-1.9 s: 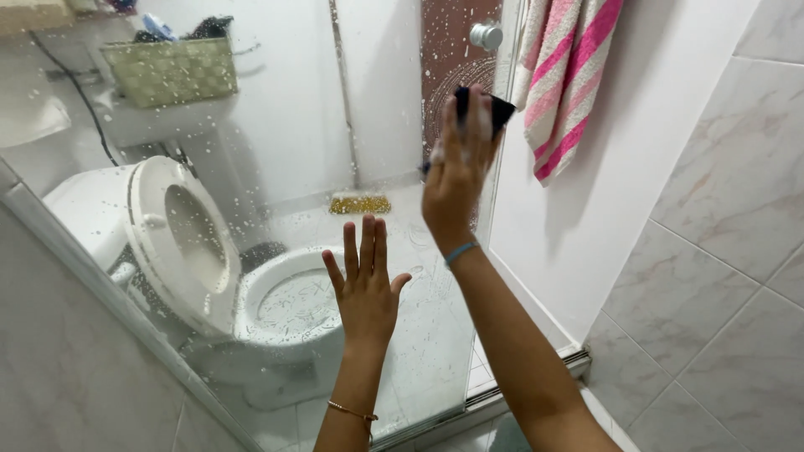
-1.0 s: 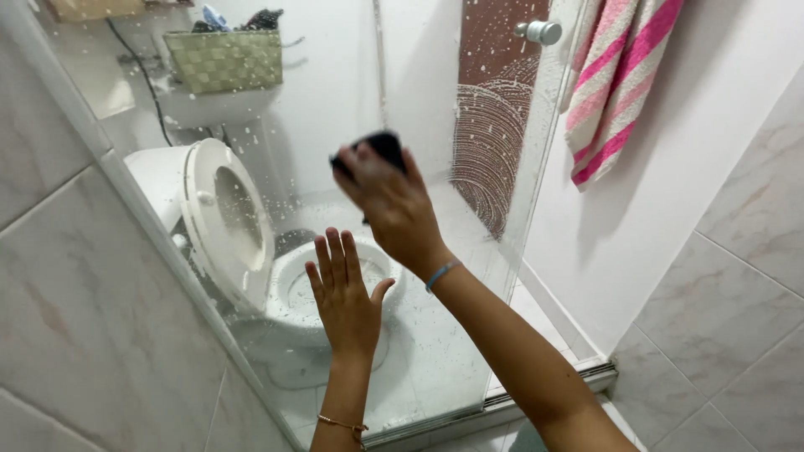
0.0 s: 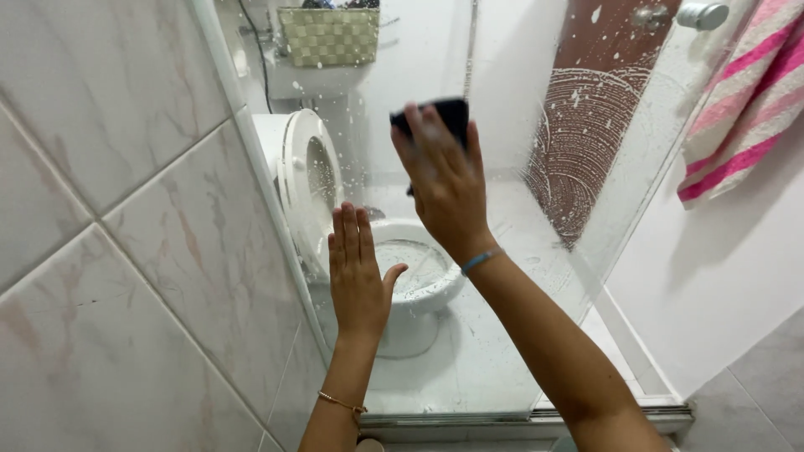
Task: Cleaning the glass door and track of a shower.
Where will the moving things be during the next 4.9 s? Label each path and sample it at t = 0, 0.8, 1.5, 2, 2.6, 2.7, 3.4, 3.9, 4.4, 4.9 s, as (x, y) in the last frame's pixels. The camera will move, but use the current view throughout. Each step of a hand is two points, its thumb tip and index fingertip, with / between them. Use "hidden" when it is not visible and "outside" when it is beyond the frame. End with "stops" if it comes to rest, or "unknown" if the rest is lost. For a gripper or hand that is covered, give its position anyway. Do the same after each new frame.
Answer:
dark blue scouring sponge: (433, 128) (330, 85) (339, 158) (255, 15) (277, 76) (265, 53) outside outside outside outside
left hand: (408, 265)/(356, 209) (393, 267)/(308, 218) (382, 255)/(281, 207) (352, 194)/(247, 128) (355, 199)/(254, 135) (354, 190)/(252, 126) (356, 150)/(245, 71) (361, 142)/(244, 51) (367, 148)/(258, 67) (372, 125)/(258, 56)
right hand: (422, 161)/(393, 127) (338, 127)/(283, 83) (343, 188)/(304, 170) (280, 72)/(205, 26) (285, 121)/(240, 108) (270, 104)/(220, 77) (245, 15)/outside outside outside outside

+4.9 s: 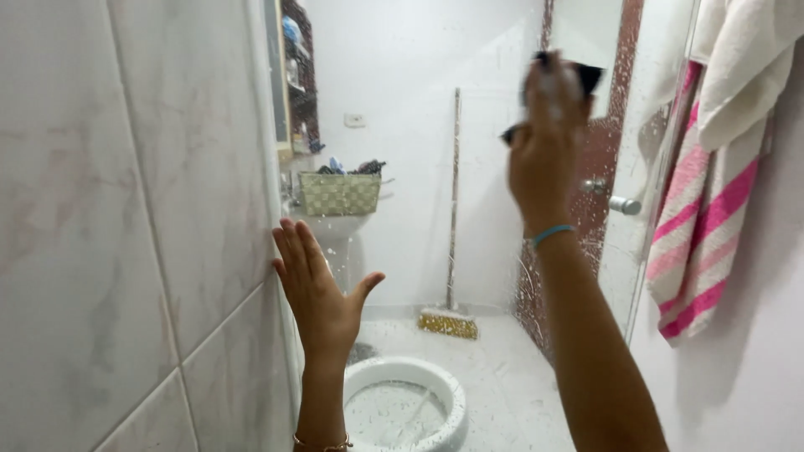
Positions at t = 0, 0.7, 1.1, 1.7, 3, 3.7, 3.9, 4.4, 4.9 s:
dark blue scouring sponge: (559, 88) (454, 162) (312, 233) (597, 230) (671, 242) (636, 342) (619, 401) outside outside
left hand: (384, 275)/(295, 222) (394, 297)/(313, 242) (360, 322)/(294, 287) (537, 306)/(549, 253) (622, 338)/(620, 259) (600, 367)/(598, 294) (579, 395)/(577, 324) outside/(538, 412) outside
right hand: (534, 111)/(534, 57) (429, 192)/(431, 139) (302, 278)/(279, 241) (555, 260)/(562, 227) (667, 234)/(687, 208) (651, 308)/(642, 311) (637, 369)/(626, 373) outside outside

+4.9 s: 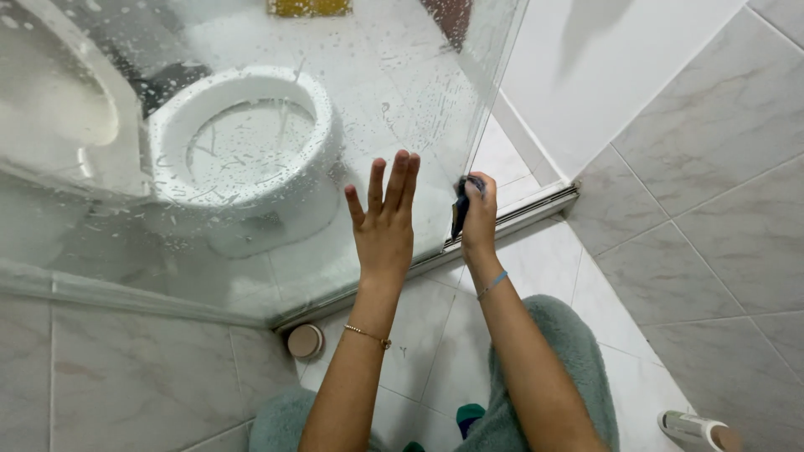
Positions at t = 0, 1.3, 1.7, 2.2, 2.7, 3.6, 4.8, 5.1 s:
dark blue scouring sponge: (464, 207) (359, 228) (377, 213) (332, 241) (214, 294) (107, 264) (347, 200) (249, 232)
left hand: (377, 207)/(413, 155) (291, 287)/(246, 271) (278, 294)/(229, 281) (261, 306)/(205, 299) (202, 337)/(162, 325) (184, 343)/(150, 333) (199, 333)/(159, 323) (201, 331)/(163, 320)
right hand: (473, 181)/(466, 176) (350, 249)/(335, 246) (356, 226)/(370, 201) (323, 262)/(300, 247) (213, 324)/(182, 313) (129, 298)/(64, 283) (329, 217)/(345, 188) (250, 258)/(210, 247)

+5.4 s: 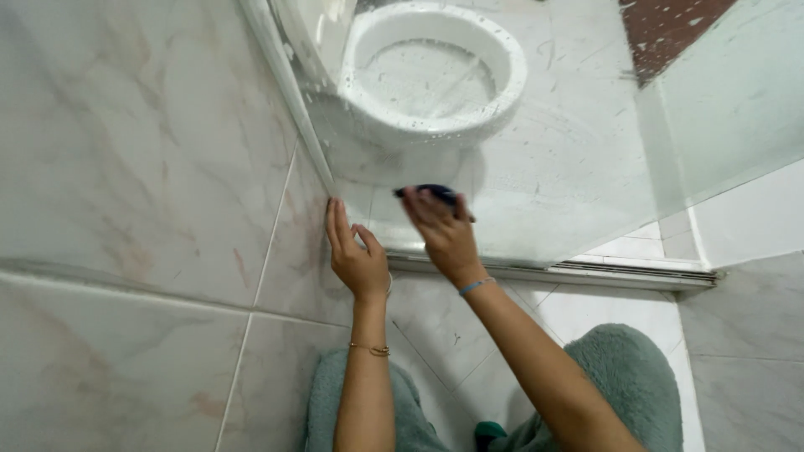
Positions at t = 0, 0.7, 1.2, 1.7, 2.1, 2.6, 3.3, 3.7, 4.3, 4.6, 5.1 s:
dark blue scouring sponge: (432, 197) (397, 205) (384, 219) (415, 227) (374, 225) (451, 207) (451, 213) (540, 225) (566, 231) (529, 229) (558, 230)
left hand: (356, 223)/(338, 199) (349, 240)/(340, 216) (350, 241)/(346, 234) (341, 236)/(341, 231) (344, 232)/(349, 224) (397, 233)/(368, 230) (416, 235)/(383, 227) (411, 232)/(378, 233) (469, 242)/(409, 225) (495, 261)/(461, 221) (502, 267)/(481, 225)
right hand: (426, 213)/(400, 196) (384, 226)/(366, 210) (371, 243)/(363, 230) (412, 243)/(390, 229) (371, 246)/(354, 227) (428, 226)/(424, 217) (427, 230)/(423, 208) (509, 230)/(534, 216) (536, 234)/(571, 222) (498, 236)/(514, 221) (525, 236)/(562, 224)

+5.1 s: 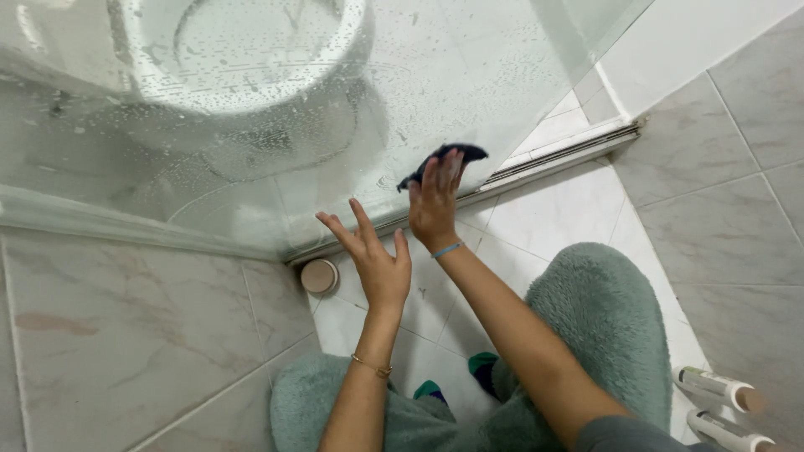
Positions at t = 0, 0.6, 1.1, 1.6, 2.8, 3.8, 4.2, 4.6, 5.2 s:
dark blue scouring sponge: (442, 162) (472, 149) (502, 151) (485, 170) (399, 208) (397, 219) (427, 211) (368, 224) (374, 223)
left hand: (400, 228)/(352, 197) (401, 230)/(346, 197) (400, 230)/(347, 196) (399, 231)/(348, 194) (352, 226)/(283, 208) (345, 224)/(274, 212) (328, 229)/(262, 215) (304, 234)/(248, 215) (292, 232)/(225, 216)
right hand: (414, 181)/(440, 156) (442, 167)/(476, 139) (476, 152)/(529, 128) (472, 166)/(516, 151) (415, 197)/(408, 193) (399, 215)/(400, 215) (428, 208)/(430, 205) (388, 217)/(373, 215) (390, 215)/(385, 214)

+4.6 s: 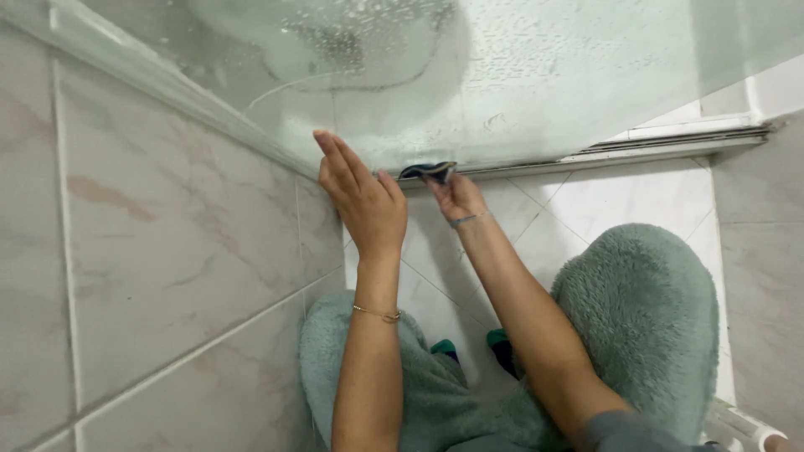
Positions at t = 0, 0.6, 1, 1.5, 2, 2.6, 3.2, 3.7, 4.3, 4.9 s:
dark blue scouring sponge: (428, 172) (432, 172) (482, 159) (441, 173) (423, 172) (329, 175) (412, 180) (381, 138) (323, 160) (579, 75)
left hand: (380, 169)/(331, 133) (369, 165)/(307, 127) (311, 185)/(252, 133) (304, 191)/(246, 140) (290, 193)/(248, 141) (278, 206)/(252, 162) (289, 207)/(250, 157) (292, 211)/(249, 156) (274, 204)/(241, 160) (355, 147)/(274, 128)
right hand: (451, 170)/(436, 164) (452, 169)/(446, 165) (455, 171)/(486, 151) (448, 196)/(423, 183) (435, 195)/(409, 181) (326, 206)/(315, 193) (415, 197)/(393, 179) (372, 158)/(355, 145) (313, 196)/(293, 182) (492, 112)/(549, 91)

